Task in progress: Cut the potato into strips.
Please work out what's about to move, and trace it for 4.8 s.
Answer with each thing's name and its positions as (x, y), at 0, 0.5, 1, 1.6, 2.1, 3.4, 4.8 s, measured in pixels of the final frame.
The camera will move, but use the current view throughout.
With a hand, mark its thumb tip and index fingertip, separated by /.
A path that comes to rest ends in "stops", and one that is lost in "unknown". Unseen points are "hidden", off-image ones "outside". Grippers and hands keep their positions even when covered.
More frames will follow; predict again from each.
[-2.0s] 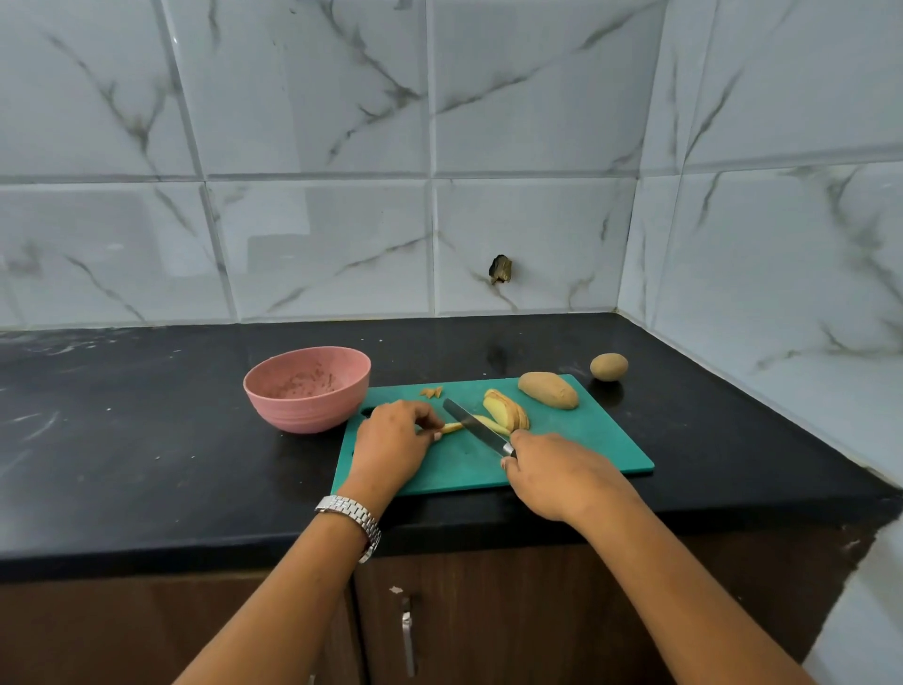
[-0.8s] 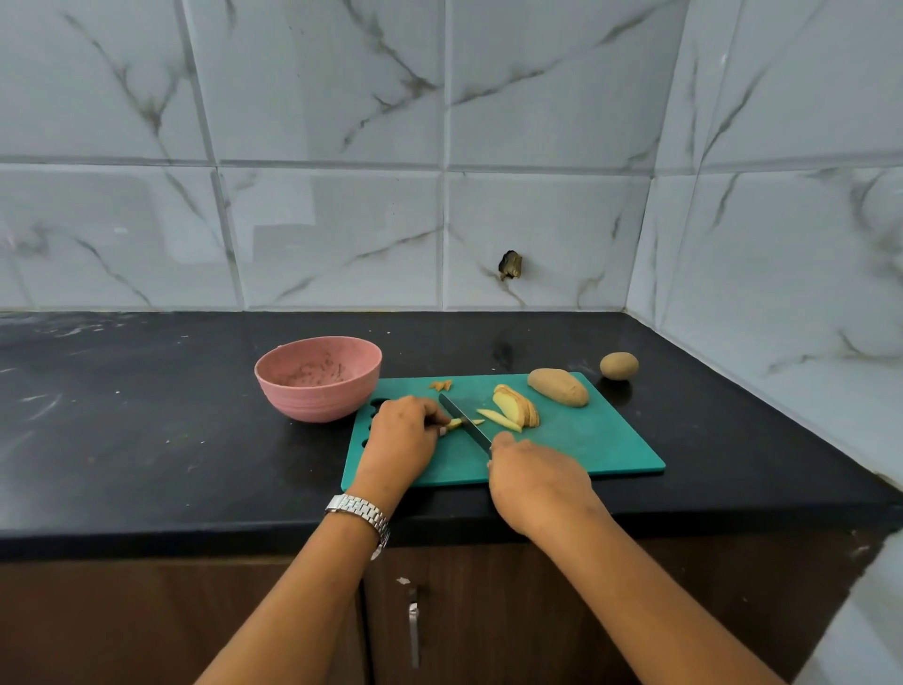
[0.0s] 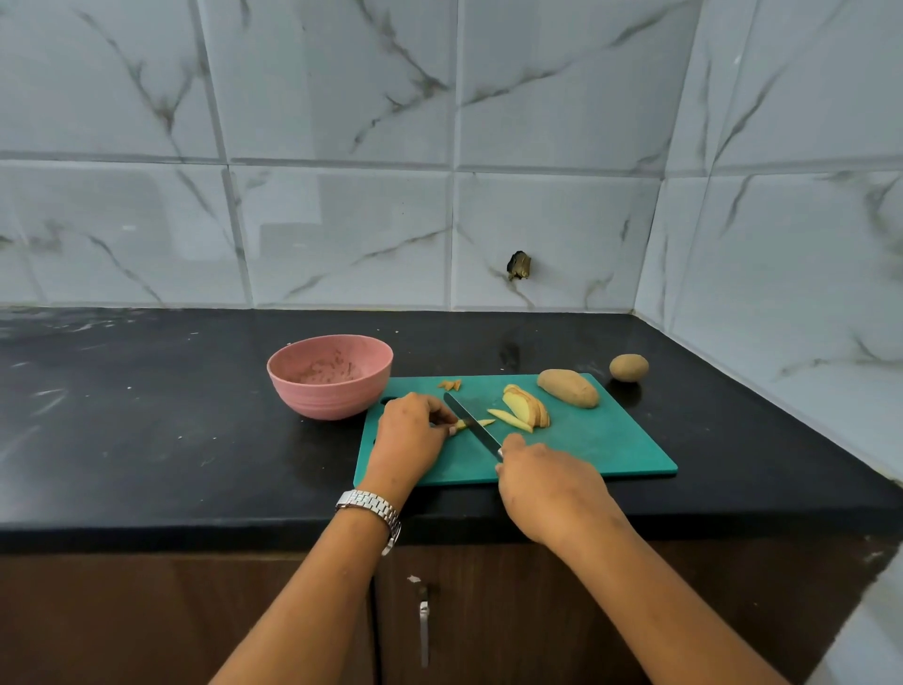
kitchen knife with black handle: (483, 435) (499, 438) (473, 440) (477, 445) (474, 460) (563, 373) (502, 445)
thin potato strip: (463, 425) (455, 426) (451, 429) (448, 430) (440, 429) hidden hidden
thin potato strip: (511, 419) (511, 419) (511, 419) (511, 419) (511, 419) (511, 419) (461, 429)
bunch of diced potato pieces: hidden hidden (481, 422) (481, 422) (481, 422) (472, 393) (459, 392)
left hand: (453, 422)/(457, 414) (453, 423)/(451, 419) (447, 420)/(449, 416) (441, 413)/(441, 410) (436, 408)/(434, 407) (475, 388)/(474, 387) (454, 421)/(449, 418)
right hand: (503, 470)/(504, 458) (520, 474)/(520, 459) (502, 488)/(497, 463) (496, 488)/(501, 474) (500, 506)/(498, 489) (567, 395)/(565, 405) (516, 462)/(524, 468)

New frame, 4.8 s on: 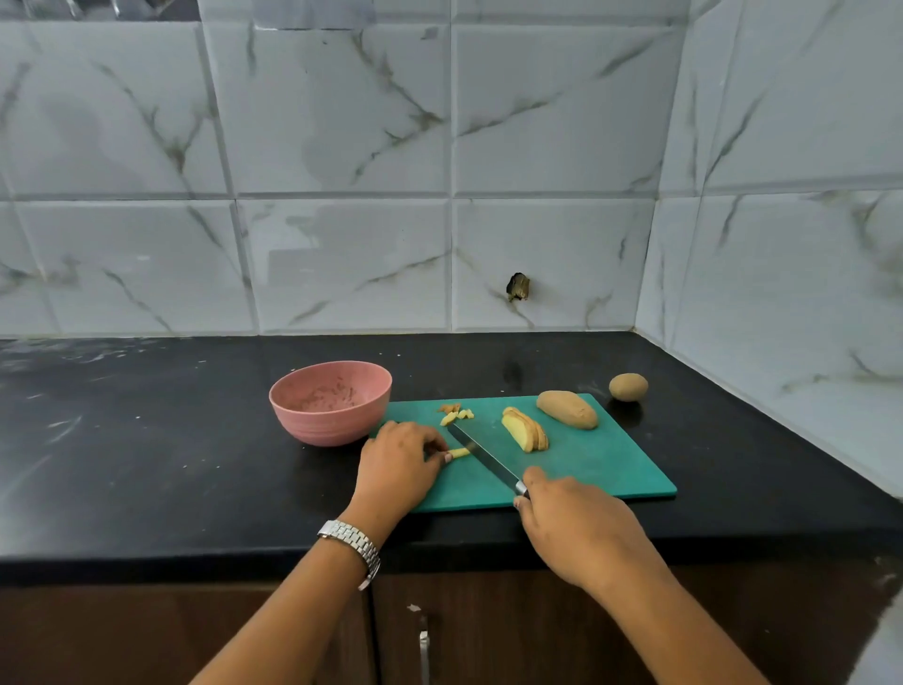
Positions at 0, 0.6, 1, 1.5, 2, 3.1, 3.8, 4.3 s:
kitchen knife with black handle: (498, 469) (482, 460) (473, 458) (463, 468) (459, 473) (518, 417) (545, 402) (553, 400)
bunch of diced potato pieces: hidden hidden (469, 444) (469, 444) (469, 444) (466, 445) (462, 421) (463, 417)
left hand: (452, 445)/(448, 442) (450, 444)/(447, 442) (444, 449)/(446, 445) (439, 454)/(430, 444) (426, 453)/(420, 445) (457, 455)/(473, 428) (463, 424)/(470, 412) (467, 422)/(476, 425)
right hand: (512, 486)/(521, 492) (498, 487)/(504, 489) (497, 493)/(496, 481) (495, 507)/(487, 490) (483, 505)/(485, 498) (528, 443)/(531, 454) (550, 433)/(543, 443) (555, 432)/(554, 432)

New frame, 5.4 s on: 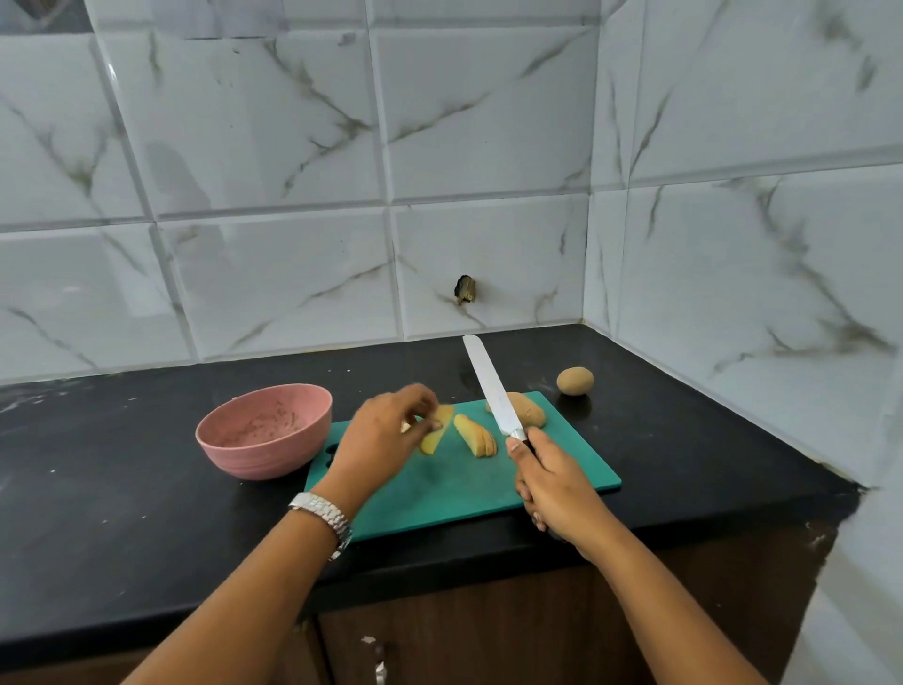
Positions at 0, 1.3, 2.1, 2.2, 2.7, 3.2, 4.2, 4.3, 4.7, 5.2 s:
kitchen knife with black handle: (502, 407) (416, 477) (421, 487) (429, 495) (412, 474) (408, 482) (430, 478) (430, 464) (442, 450) (447, 445)
flat potato slice: (437, 428) (401, 469) (399, 471) (399, 470) (398, 469) (396, 472) (387, 469) hidden hidden hidden
left hand: (436, 421)/(433, 413) (404, 471)/(384, 444) (402, 471)/(387, 445) (403, 470)/(384, 446) (403, 472)/(383, 447) (392, 469)/(392, 452) (388, 466)/(383, 457) (393, 467)/(381, 454) (419, 468)/(400, 433) (420, 464)/(431, 431)
right hand: (505, 435)/(499, 440) (433, 493)/(419, 447) (454, 520)/(424, 457) (464, 530)/(435, 465) (441, 502)/(420, 447) (430, 502)/(412, 452) (449, 496)/(433, 455) (447, 480)/(432, 441) (457, 465)/(446, 430) (463, 464)/(454, 425)

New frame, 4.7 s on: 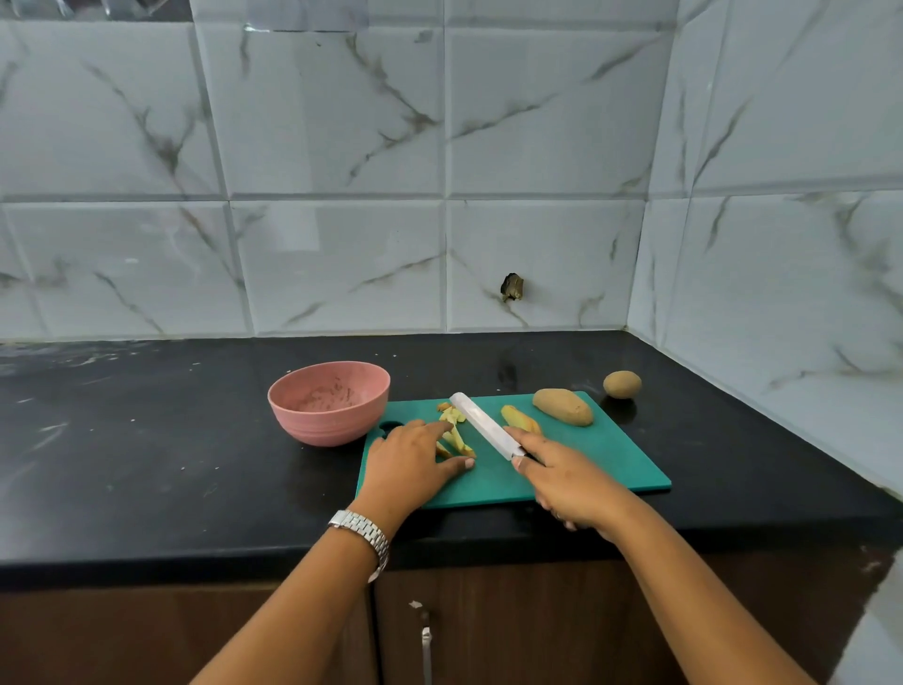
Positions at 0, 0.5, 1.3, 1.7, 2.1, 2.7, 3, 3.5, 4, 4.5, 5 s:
kitchen knife with black handle: (497, 435) (502, 431) (493, 411) (494, 404) (512, 412) (510, 462) (509, 467) (493, 462) (489, 466) stops
thin potato strip: (459, 441) (465, 443) (455, 436) (463, 440) (486, 438) (481, 451) (476, 452) (473, 453) (468, 456) stops
left hand: (472, 450)/(453, 416) (471, 447)/(483, 417) (443, 443)/(446, 433) (460, 431)/(466, 427) (484, 425)/(473, 424) (470, 440)/(467, 437) (469, 438)/(470, 435) (462, 439)/(467, 434) (446, 454)/(450, 432) (447, 458)/(437, 443) (447, 459)/(444, 442)
right hand: (512, 450)/(500, 417) (518, 450)/(509, 413) (488, 445)/(495, 425) (493, 443)/(503, 421) (518, 433)/(515, 415) (530, 477)/(513, 430) (530, 486)/(512, 435) (525, 492)/(502, 431) (516, 496)/(495, 439) stops

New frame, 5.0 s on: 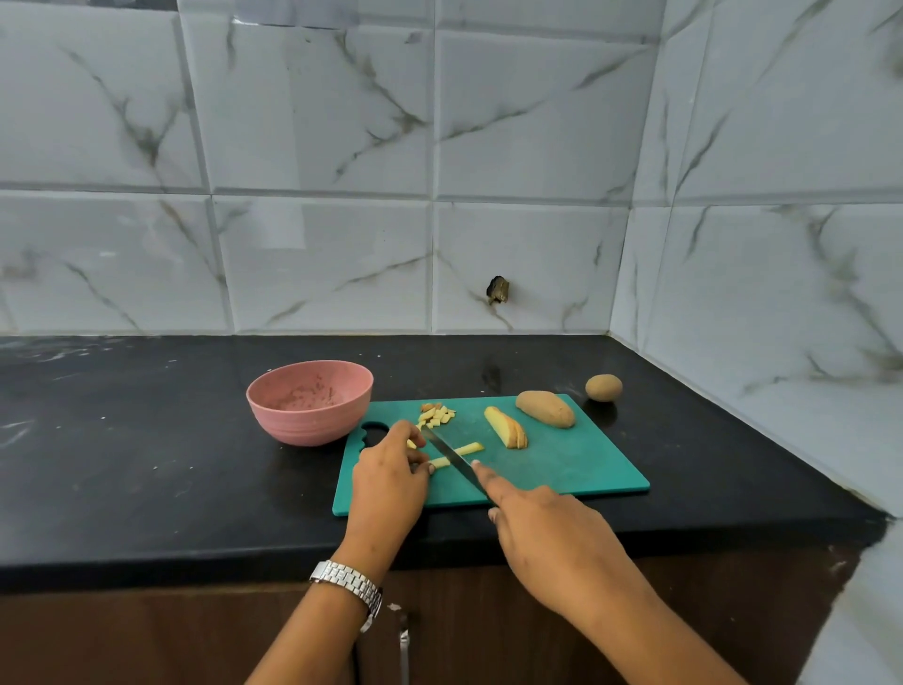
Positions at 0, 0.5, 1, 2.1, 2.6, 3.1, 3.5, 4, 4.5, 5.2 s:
kitchen knife with black handle: (467, 470) (464, 468) (447, 481) (475, 407) (447, 391) (441, 381) (434, 373) (423, 383) (457, 402) (485, 480)
thin potato strip: (446, 460) (433, 468) (425, 469) hidden hidden hidden hidden hidden hidden hidden
long potato strip: hidden hidden hidden hidden (416, 436) (423, 434) (420, 435) (422, 449) (437, 461) (441, 461)
bunch of diced potato pieces: hidden (463, 452) (463, 452) (465, 450) (442, 431) (445, 422) stops
left hand: (429, 460)/(426, 442) (432, 470)/(426, 439) (421, 465)/(416, 449) (442, 418)/(438, 411) (405, 437)/(414, 421) (414, 430)/(414, 421) (413, 439)/(411, 421) (406, 456)/(409, 444) (415, 462)/(422, 452) (425, 456)/(421, 445)
right hand: (491, 494)/(474, 439) (490, 506)/(474, 435) (483, 534)/(462, 455) (441, 457)/(482, 417) (439, 427)/(462, 416) (430, 429)/(454, 413) (450, 421)/(447, 408) (442, 431)/(439, 417) (459, 428)/(476, 440) (503, 504)/(509, 508)

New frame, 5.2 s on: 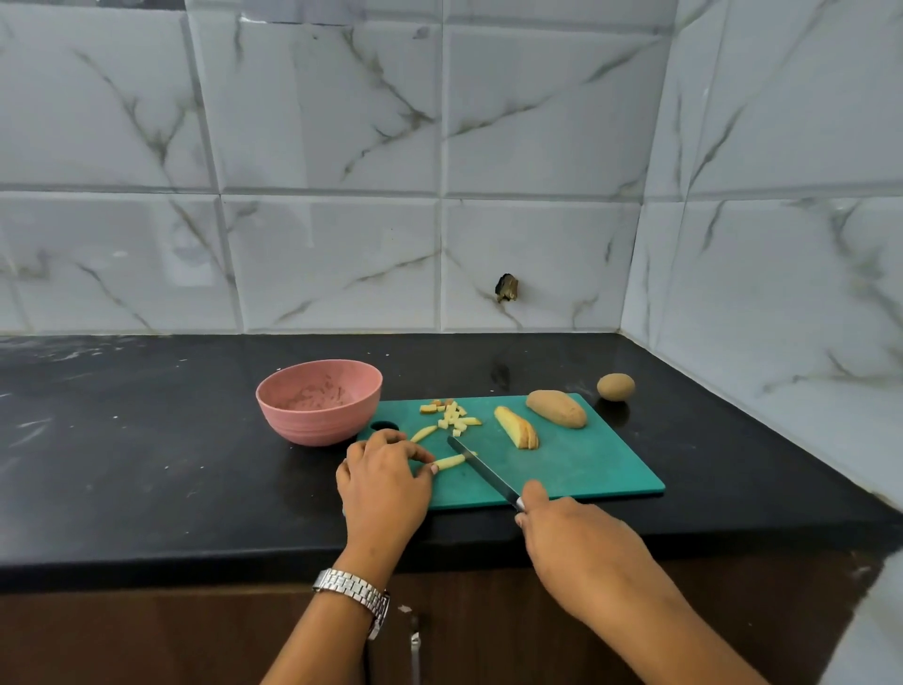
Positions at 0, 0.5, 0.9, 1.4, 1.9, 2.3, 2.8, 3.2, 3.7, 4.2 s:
kitchen knife with black handle: (497, 482) (485, 480) (479, 481) (466, 482) (463, 487) (458, 475) (447, 489) (485, 453) (462, 404) (460, 381)
long potato strip: (451, 462) (448, 465) (445, 462) (439, 464) (432, 467) (431, 468) (425, 470) hidden hidden hidden
bunch of diced potato pieces: hidden hidden hidden (459, 455) (459, 455) (459, 455) (459, 455) (459, 455) (455, 450) (450, 425)
left hand: (436, 456)/(431, 445) (427, 456)/(419, 445) (427, 456)/(420, 450) (427, 456)/(420, 447) (420, 462)/(419, 453) (420, 463)/(419, 458) (417, 464)/(415, 458) (445, 446)/(446, 441) (412, 429)/(421, 418) (396, 440)/(415, 434)
right hand: (515, 506)/(521, 510) (500, 503)/(508, 511) (494, 507)/(499, 507) (490, 514)/(490, 511) (481, 516)/(486, 514) (475, 502)/(481, 502) (478, 540)/(475, 518) (501, 474)/(504, 475) (435, 456)/(472, 441) (444, 426)/(468, 412)

